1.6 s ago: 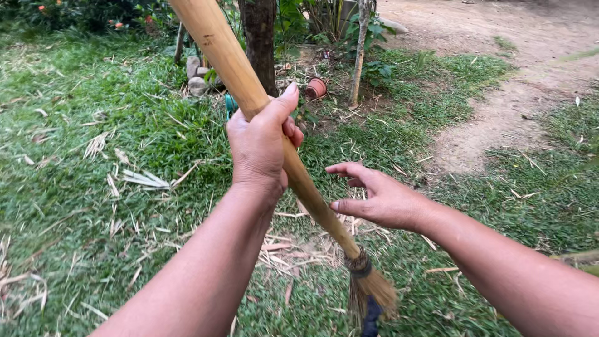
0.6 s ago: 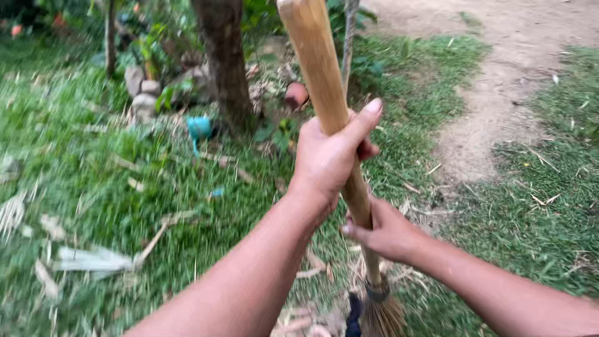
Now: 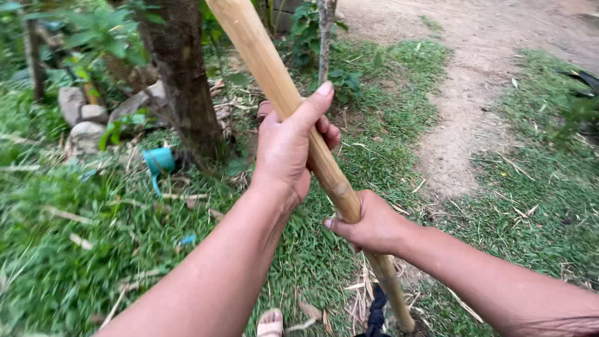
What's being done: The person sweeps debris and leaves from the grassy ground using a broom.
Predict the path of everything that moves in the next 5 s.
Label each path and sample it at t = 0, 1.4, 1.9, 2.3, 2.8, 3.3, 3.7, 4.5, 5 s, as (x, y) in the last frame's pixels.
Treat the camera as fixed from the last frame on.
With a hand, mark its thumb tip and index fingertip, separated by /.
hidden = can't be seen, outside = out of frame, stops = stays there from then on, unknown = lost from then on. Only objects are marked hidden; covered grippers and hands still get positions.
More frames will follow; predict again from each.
stick broom with bamboo handle: (326, 168) (500, 28) outside outside outside outside outside outside outside
left hand: (323, 88)/(317, 110) (454, 74)/(447, 71) (441, 44)/(437, 40) (462, 19)/(458, 24) (454, 36)/(446, 40) (487, 14)/(481, 15) (481, 35)/(472, 41) (502, 43)/(491, 44) (512, 14)/(507, 15)
right hand: (326, 224)/(347, 229) outside outside outside outside outside outside outside outside

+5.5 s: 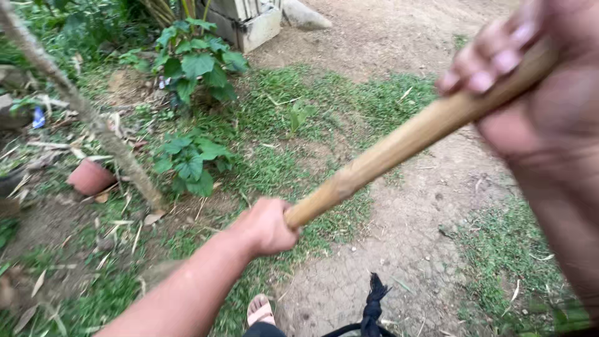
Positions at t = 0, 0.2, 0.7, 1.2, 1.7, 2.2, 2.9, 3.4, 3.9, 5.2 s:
stick broom with bamboo handle: (344, 183) (328, 98) (268, 117) outside outside outside outside outside outside outside
left hand: (297, 233)/(295, 223) (298, 150)/(298, 140) (235, 176)/(233, 176) (325, 35)/(327, 34) (290, 29)/(291, 30) (287, 5)/(286, 3) outside outside outside outside
right hand: (532, 17)/(517, 73) outside outside/(336, 19) outside outside outside outside outside outside outside

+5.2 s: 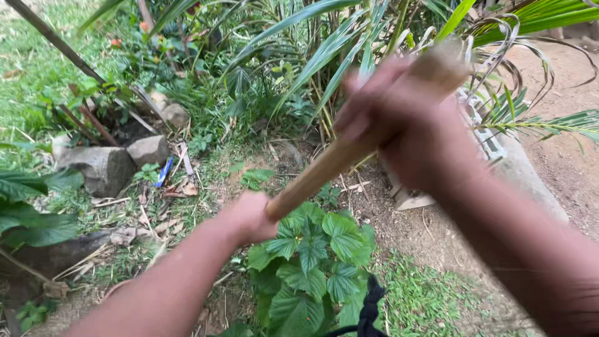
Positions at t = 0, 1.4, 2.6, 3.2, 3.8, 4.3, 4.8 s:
stick broom with bamboo handle: (304, 185) (243, 169) (237, 156) (335, 107) (307, 99) (225, 189) (221, 183)
left hand: (271, 226)/(269, 226) (248, 191)/(254, 166) (232, 167)/(247, 154) (327, 132)/(330, 129) (293, 141)/(290, 134) (217, 223)/(226, 210) (228, 197)/(239, 189)
right hand: (362, 93)/(374, 118) (232, 143)/(243, 151) (208, 158)/(222, 162) (380, 9)/(368, 10) outside/(340, 3) (221, 152)/(227, 153) (206, 160)/(216, 160)

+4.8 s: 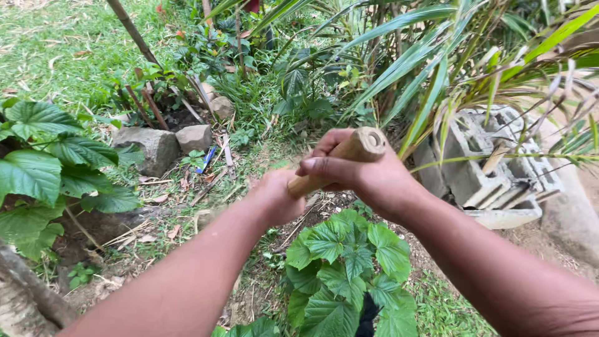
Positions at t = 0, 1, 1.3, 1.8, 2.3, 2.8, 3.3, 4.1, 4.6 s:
stick broom with bamboo handle: (304, 183) (483, 262) (451, 210) (345, 182) (303, 170) (238, 131) (245, 137) (406, 131) (461, 302)
left hand: (299, 196)/(309, 190) (421, 288)/(411, 265) (406, 203)/(401, 196) (318, 199)/(324, 194) (303, 181)/(311, 169) (237, 146)/(249, 129) (234, 183)/(226, 176) (374, 158)/(375, 148) (408, 298)/(415, 284)
right hand: (311, 161)/(316, 161) outside (551, 224)/(554, 219) (389, 163)/(390, 156) (303, 156)/(307, 152) (230, 110)/(238, 107) (255, 65)/(257, 68) (500, 60)/(492, 69) (572, 320)/(562, 313)

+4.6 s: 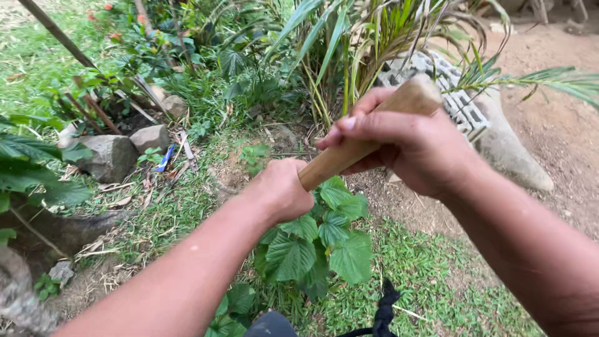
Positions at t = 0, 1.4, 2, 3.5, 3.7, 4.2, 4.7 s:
stick broom with bamboo handle: (323, 167) (178, 281) (132, 287) outside outside hidden hidden
left hand: (305, 193)/(313, 184) (189, 280)/(199, 259) (153, 285)/(159, 259) outside outside outside unknown
right hand: (351, 122)/(352, 124) outside/(140, 320) (37, 304)/(66, 314) unknown

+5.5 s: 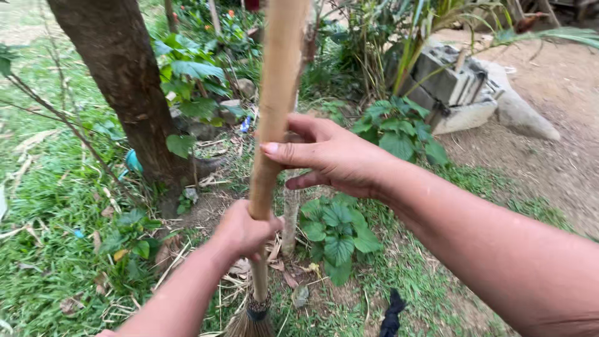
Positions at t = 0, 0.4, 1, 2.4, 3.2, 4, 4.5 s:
stick broom with bamboo handle: (266, 173) (155, 139) (191, 148) (180, 132) (198, 103) (192, 118) (209, 106)
red and white wrapper: hidden hidden (193, 210) (125, 217) stops
pile of dry leaves and twigs: (234, 276) (175, 255) (185, 229) (139, 204) stops
left hand: (280, 224)/(271, 230) (145, 51)/(142, 69) (208, 130)/(200, 138) (193, 85)/(190, 85) (199, 50)/(194, 53) (210, 110)/(199, 110) (212, 76)/(205, 75)
right hand: (272, 146)/(268, 139) (296, 215)/(293, 209) (287, 211)/(290, 210) (278, 195)/(288, 185) (266, 203)/(285, 180) (263, 209)/(281, 188) (263, 209)/(282, 190)

